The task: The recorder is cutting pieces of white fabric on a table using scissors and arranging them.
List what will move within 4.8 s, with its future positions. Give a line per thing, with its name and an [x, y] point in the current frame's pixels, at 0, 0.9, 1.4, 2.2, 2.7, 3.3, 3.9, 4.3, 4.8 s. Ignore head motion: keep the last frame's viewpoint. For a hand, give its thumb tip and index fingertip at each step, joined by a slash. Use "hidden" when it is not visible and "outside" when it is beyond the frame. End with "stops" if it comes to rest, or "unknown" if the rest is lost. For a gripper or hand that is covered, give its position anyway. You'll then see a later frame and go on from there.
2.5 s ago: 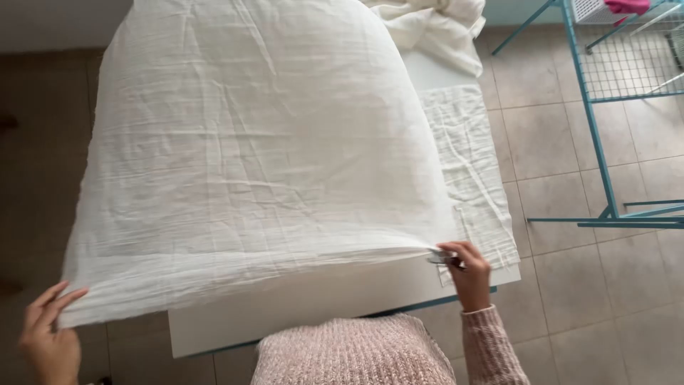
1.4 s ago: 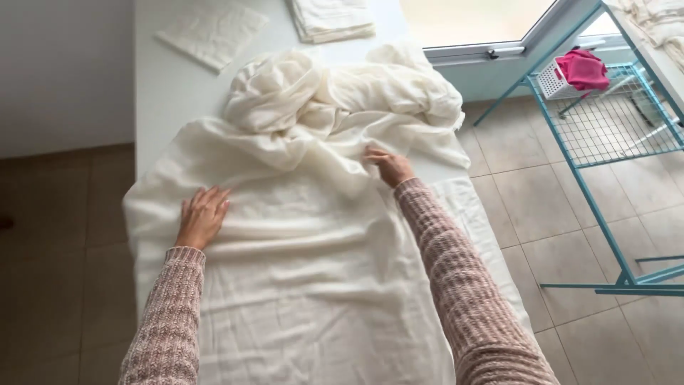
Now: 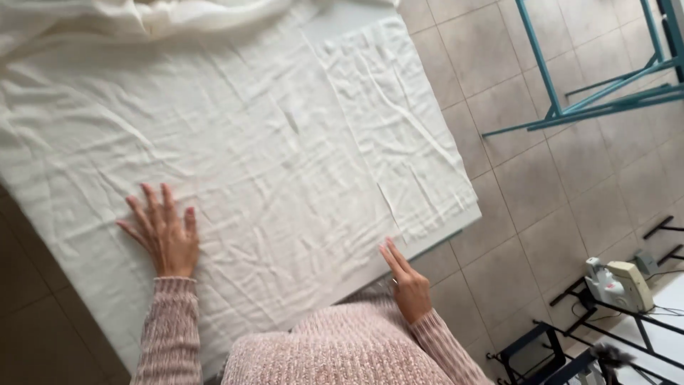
large white fabric sheet: [203, 139] [219, 176] stops
small rectangular white fabric piece: [398, 134] [398, 134] [398, 134] [398, 134] [398, 134] [398, 134] [410, 143] [429, 145] [451, 216]
metal scissors: [393, 281] [386, 284] [388, 284] [392, 284] [404, 267] [417, 261] [492, 219] [517, 216] [552, 304]
left hand: [190, 208]/[161, 181] [243, 262]/[237, 233] [344, 218]/[341, 193] [358, 227]/[357, 200] [329, 222]/[323, 193] [218, 270]/[185, 258] [398, 248]/[403, 242] [417, 236]/[419, 233] [518, 326]/[535, 276]
right hand: [399, 269]/[380, 246] [399, 275]/[384, 249] [397, 274]/[380, 253] [401, 266]/[381, 248] [402, 254]/[385, 235] [417, 245]/[404, 229] [464, 214]/[466, 213] [505, 203]/[499, 201] [505, 294]/[501, 292]

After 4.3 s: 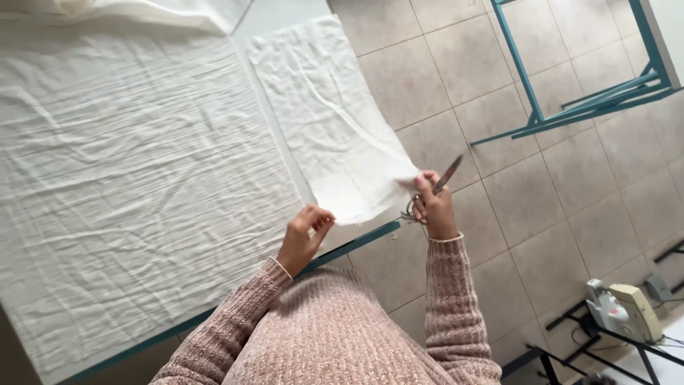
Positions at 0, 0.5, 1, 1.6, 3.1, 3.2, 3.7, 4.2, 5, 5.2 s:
small rectangular white fabric piece: [326, 126] [248, 208] [343, 341] [168, 263] [241, 124] [239, 125] [238, 125] [238, 127] [239, 122] [241, 120]
metal scissors: [436, 189] [396, 281] outside [386, 280] [315, 224] [315, 224] [312, 223] [307, 230] [309, 221] [310, 219]
left hand: [334, 223]/[335, 219] [350, 309]/[377, 253] [237, 290]/[249, 263] outside [229, 37]/[228, 31] [231, 40]/[228, 35] [233, 36]/[230, 32] [234, 39]/[234, 34] [232, 32]/[230, 26] [233, 31]/[232, 26]
right hand: [421, 177]/[417, 176] [351, 275]/[347, 274] outside/[506, 380] [357, 285]/[347, 280] [294, 221]/[294, 226] [293, 222]/[294, 228] [291, 221]/[293, 229] [289, 226]/[291, 234] [294, 218]/[293, 225] [297, 217]/[297, 226]

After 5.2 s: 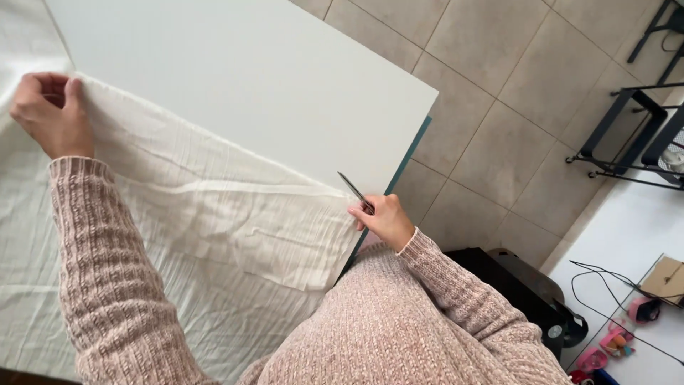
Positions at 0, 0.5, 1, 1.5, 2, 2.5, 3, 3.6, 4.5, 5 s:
small rectangular white fabric piece: [214, 195] [214, 196] [214, 190] [217, 207] [222, 203] [215, 197] [230, 198] [197, 203] [152, 207] [139, 218]
metal scissors: [362, 200] [364, 196] [367, 190] [379, 204] [376, 196] [374, 190] [375, 192] [199, 120] [45, 105] [43, 100]
left hand: [72, 80]/[64, 80] [72, 85]/[65, 90] [81, 84]/[70, 80] [86, 88]/[78, 86] [93, 97]/[84, 94] [81, 94]/[69, 93] [101, 86]/[90, 85] [59, 207]/[45, 208] [51, 178]/[44, 187] [34, 180]/[8, 174]
right hand: [350, 212]/[357, 218] [351, 208]/[368, 211] [356, 201]/[362, 191] [365, 221]/[369, 219] [362, 212]/[366, 211] [361, 204]/[366, 200] [361, 202]/[371, 204] [200, 138]/[197, 125] [34, 91]/outside [33, 86]/outside

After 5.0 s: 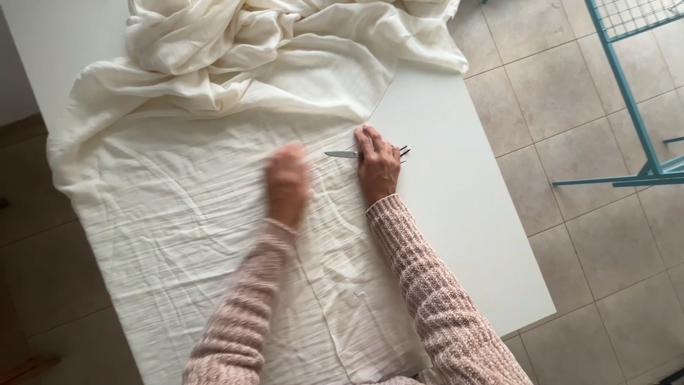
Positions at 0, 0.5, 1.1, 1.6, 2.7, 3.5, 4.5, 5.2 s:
small rectangular white fabric piece: [342, 251] [342, 251] [342, 251] [342, 251] [342, 251] [300, 227] [297, 231] [272, 281]
metal scissors: [356, 155] [363, 159] [378, 280] [381, 280] [382, 292] [387, 294] [384, 290] [356, 251]
left hand: [302, 164]/[300, 150] [289, 189]/[261, 166] [373, 245]/[377, 223] [294, 287]/[307, 272] [313, 284]/[294, 283] [296, 291]/[281, 287] [275, 245]/[258, 236] [271, 242]/[249, 232]
right hand: [361, 148]/[357, 131] [365, 150]/[362, 136] [388, 282]/[380, 261] [388, 281]/[379, 266] [391, 283]/[374, 273] [396, 284]/[377, 275] [384, 275]/[366, 264] [360, 237]/[343, 219]

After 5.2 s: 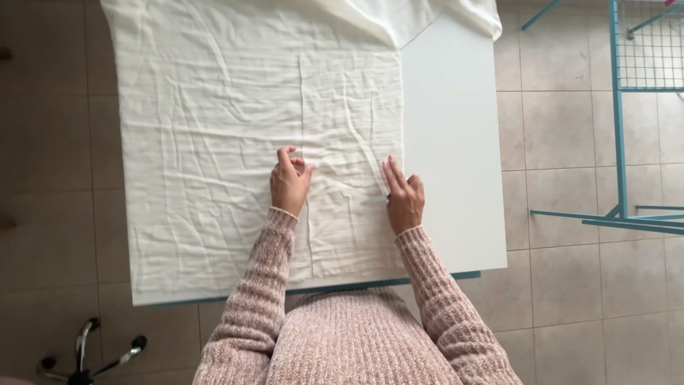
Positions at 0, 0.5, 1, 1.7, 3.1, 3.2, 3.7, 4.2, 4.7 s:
small rectangular white fabric piece: [353, 160] [362, 158] [365, 163] [301, 122] stops
metal scissors: [388, 197] [387, 164] [387, 156] [388, 160] [430, 246] [413, 260] [313, 264] [295, 253] [287, 253]
left hand: [312, 167]/[295, 150] [311, 138]/[299, 125] [312, 129]/[301, 119] [318, 114]/[304, 99] [325, 240]/[334, 213] [319, 258]/[329, 231] [275, 254]/[270, 230] [264, 244]/[263, 218] [270, 251]/[269, 224]
right hand: [393, 186]/[384, 162] [395, 152]/[392, 128] [397, 143]/[395, 120] [396, 150]/[395, 125] [425, 254]/[425, 237] [408, 276]/[408, 248] [307, 283]/[310, 271] [276, 265]/[286, 266] [265, 269]/[274, 279]

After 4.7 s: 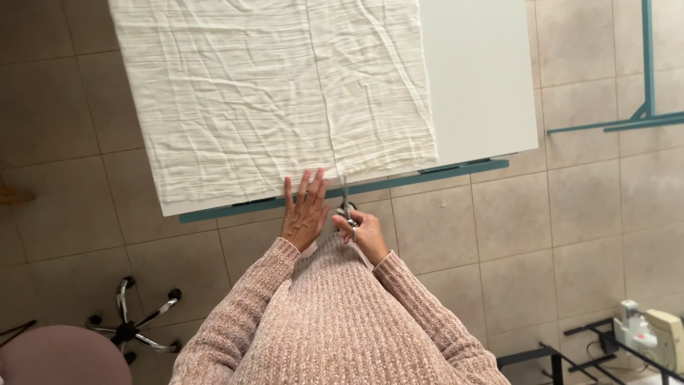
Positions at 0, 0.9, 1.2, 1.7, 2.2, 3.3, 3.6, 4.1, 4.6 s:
metal scissors: [346, 203] [331, 200] [328, 196] [328, 191] [327, 183] [322, 162] [321, 160] [319, 153] [316, 149]
right hand: [328, 219]/[336, 228] [317, 216]/[331, 227] [315, 215]/[328, 225] [312, 207]/[326, 220] [312, 198]/[325, 213] [307, 176]/[318, 191] [305, 173]/[317, 189] [303, 165]/[314, 182] [299, 162]/[310, 178]

